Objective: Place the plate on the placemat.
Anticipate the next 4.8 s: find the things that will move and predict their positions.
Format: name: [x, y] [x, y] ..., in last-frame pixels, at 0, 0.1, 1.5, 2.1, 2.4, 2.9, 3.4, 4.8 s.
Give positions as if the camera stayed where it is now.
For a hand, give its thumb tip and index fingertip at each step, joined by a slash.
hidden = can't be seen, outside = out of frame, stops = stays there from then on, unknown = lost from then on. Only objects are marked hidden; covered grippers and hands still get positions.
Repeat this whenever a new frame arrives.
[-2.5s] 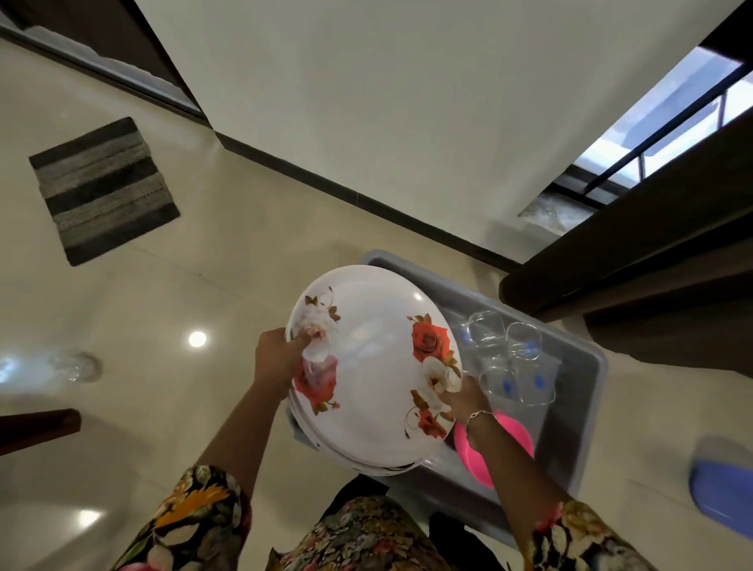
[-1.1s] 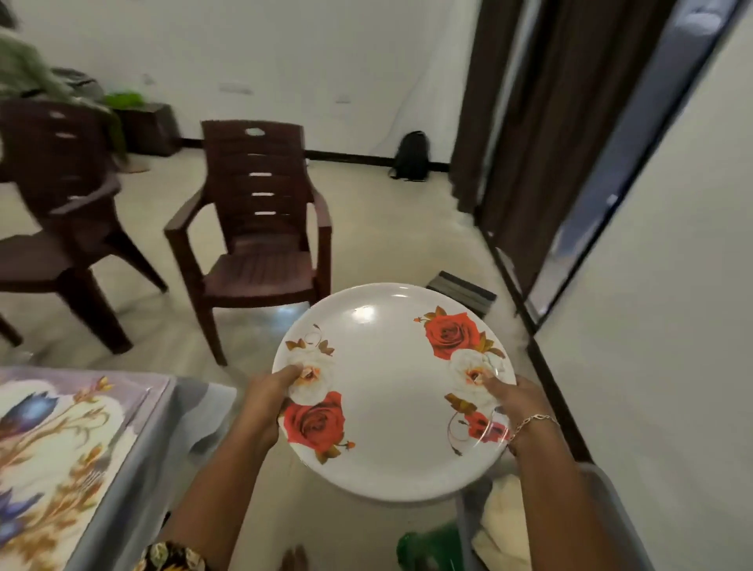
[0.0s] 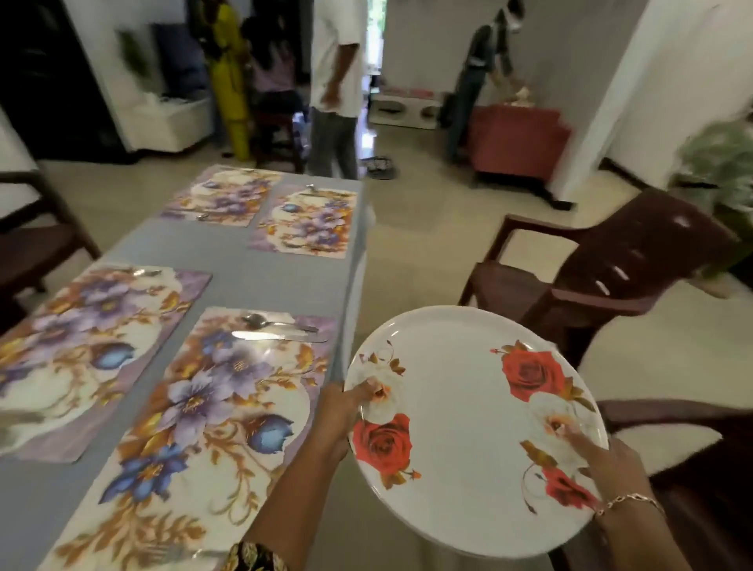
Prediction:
white plate with red roses: [473, 430] [449, 411] [224, 432] [223, 418] [225, 412] [225, 412] [225, 412] [221, 422]
left hand: [379, 385]/[380, 388] [353, 381]/[353, 383] [149, 556]/[157, 526] [208, 530]/[172, 542] [218, 524]/[149, 559] [227, 538]/[139, 557] [233, 538]/[142, 555] [286, 383]/[237, 396]
right hand: [568, 428]/[567, 436] [526, 391]/[528, 401] [259, 365]/[266, 362] [225, 345]/[219, 338] [232, 421]/[219, 418] [238, 429]/[225, 428] [248, 400]/[239, 398] [285, 339]/[264, 343]

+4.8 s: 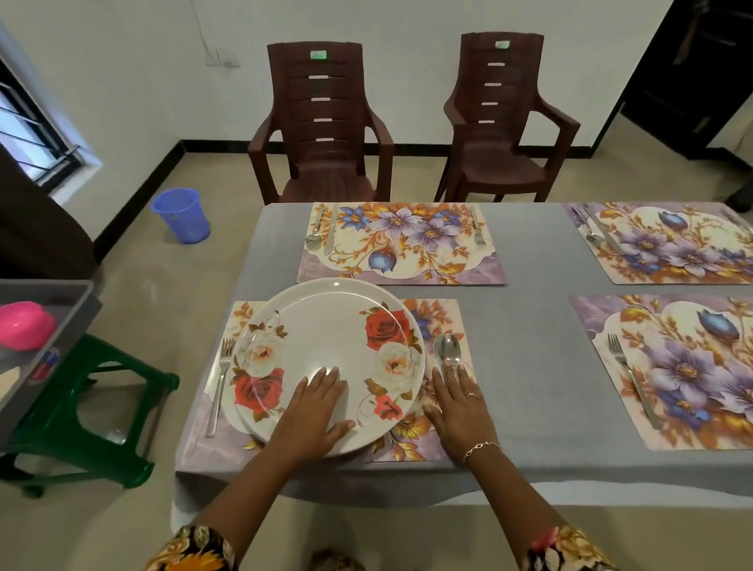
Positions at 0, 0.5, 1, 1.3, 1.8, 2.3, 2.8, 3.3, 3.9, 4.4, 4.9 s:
white plate with red roses: [328, 364] [329, 364] [327, 365] [327, 366] [327, 366] [328, 368] [328, 367] [347, 348] [612, 392] [751, 387] [737, 358]
left hand: [357, 413]/[345, 367] [359, 418]/[345, 369] [356, 413]/[339, 367] [342, 393]/[328, 351] [278, 360]/[266, 339] [247, 362]/[237, 350] [240, 359]/[231, 360] [254, 325]/[253, 339] [505, 338]/[507, 353] [632, 348]/[643, 356] [626, 340]/[638, 341]
right hand: [420, 395]/[432, 374] [437, 399]/[449, 378] [436, 397]/[448, 367] [427, 425]/[439, 390] [420, 345]/[436, 349] [404, 366]/[421, 335] [420, 357]/[426, 350] [448, 351]/[456, 341] [747, 434]/[739, 417] outside outside

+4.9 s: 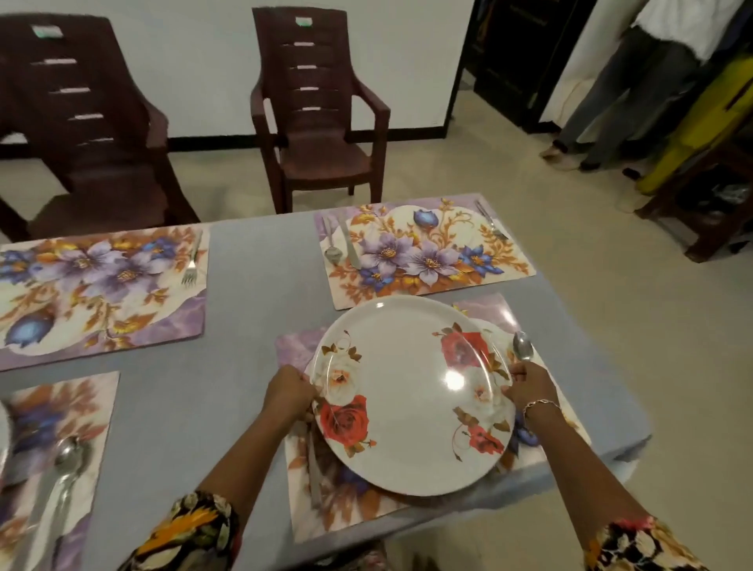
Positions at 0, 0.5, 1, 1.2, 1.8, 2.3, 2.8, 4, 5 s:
white plate with red roses: [413, 394] [412, 395] [422, 372] stops
white plate with red roses: [4, 441] [4, 441] [4, 441] [4, 441] [4, 441] outside [27, 480] [36, 498] [19, 505]
left hand: [311, 392]/[309, 396] [311, 408]/[312, 406] [247, 513]/[240, 514] outside outside outside outside outside outside
right hand: [508, 387]/[506, 374] [507, 379]/[509, 369] [416, 436]/[404, 415] [313, 462]/[301, 451] outside outside outside/[5, 403] outside/[18, 443] outside

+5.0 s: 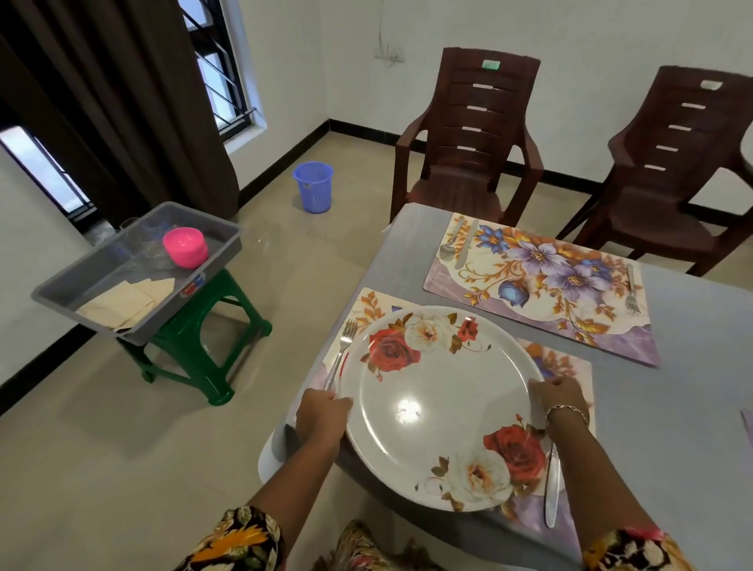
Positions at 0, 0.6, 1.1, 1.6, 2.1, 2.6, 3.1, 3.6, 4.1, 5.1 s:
white plate with red roses: [445, 407] [405, 338] [223, 302] [242, 233] [329, 181] [411, 151] [483, 167] [514, 216] [529, 272] [522, 300]
left hand: [348, 395]/[344, 402] [300, 332]/[292, 326] [89, 314]/[93, 293] [145, 211]/[153, 203] [275, 150]/[284, 143] [380, 109]/[391, 106] [474, 114]/[486, 117] [544, 163]/[556, 165] [600, 227]/[607, 236] [613, 263]/[626, 274]
right hand: [531, 380]/[535, 387] [494, 313]/[494, 314] [309, 275]/[312, 281] [312, 221]/[317, 227] [382, 181]/[382, 184] [442, 158]/[448, 166] [496, 180]/[498, 189] [493, 214]/[493, 217] [484, 253]/[481, 242] [484, 263]/[467, 271]

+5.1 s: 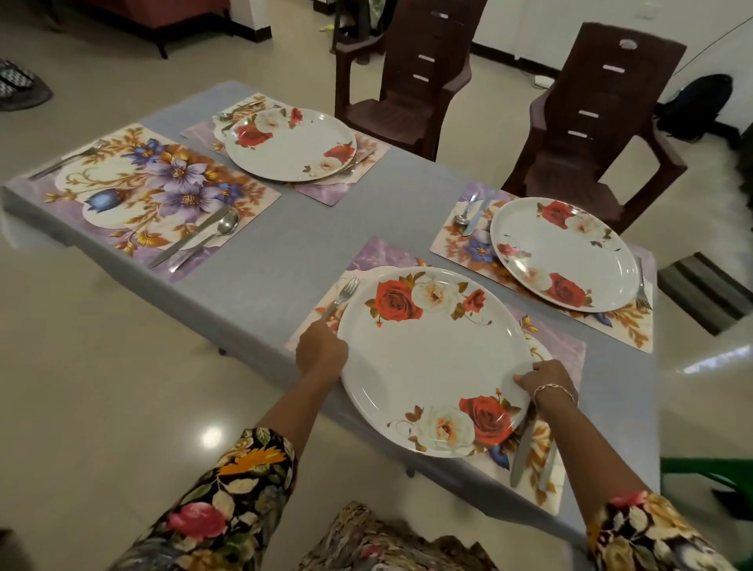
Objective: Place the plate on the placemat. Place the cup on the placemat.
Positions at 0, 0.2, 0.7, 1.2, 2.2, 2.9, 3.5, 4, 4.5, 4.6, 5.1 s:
white plate with red roses: [434, 359] [436, 353] [314, 296] [175, 259] [177, 224] [189, 212] stops
left hand: [342, 338]/[327, 330] [338, 341]/[321, 333] [187, 304]/[186, 299] outside [53, 192]/[50, 193] [87, 141]/[91, 136] [285, 300]/[299, 296] [476, 447]/[488, 436] outside outside outside
right hand: [512, 376]/[531, 372] [520, 361]/[527, 362] [394, 283]/[399, 281] [225, 234]/[232, 231] [195, 209]/[218, 203] [203, 216]/[214, 212] [301, 391]/[314, 383] outside outside outside outside

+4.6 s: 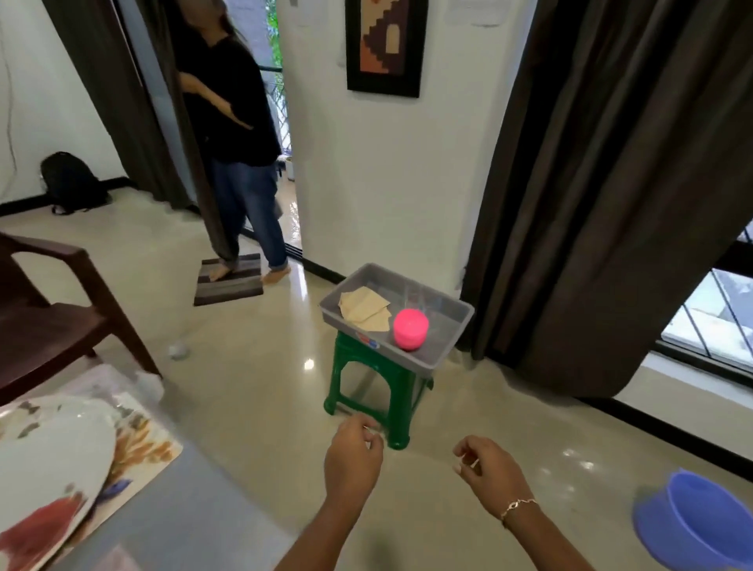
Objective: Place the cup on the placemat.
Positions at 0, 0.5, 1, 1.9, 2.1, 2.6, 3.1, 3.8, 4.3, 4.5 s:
clear glass cup: hidden [428, 300] [428, 300] [432, 297] [439, 300] [465, 276] [443, 276] outside outside outside
clear glass cup: hidden [425, 318] [425, 318] [435, 327] [441, 329] [450, 297] [411, 314] outside outside outside
left hand: [373, 429]/[372, 422] [442, 327]/[443, 328] [418, 284]/[414, 285] [429, 323]/[426, 308] [437, 323]/[435, 309] [466, 282]/[447, 270] [453, 298]/[420, 295] outside outside outside
right hand: [453, 466]/[453, 459] [496, 334]/[495, 327] [463, 290]/[463, 285] [444, 305]/[432, 295] [452, 310]/[440, 297] [470, 280]/[466, 263] [441, 288]/[438, 257] outside/[106, 561] outside outside

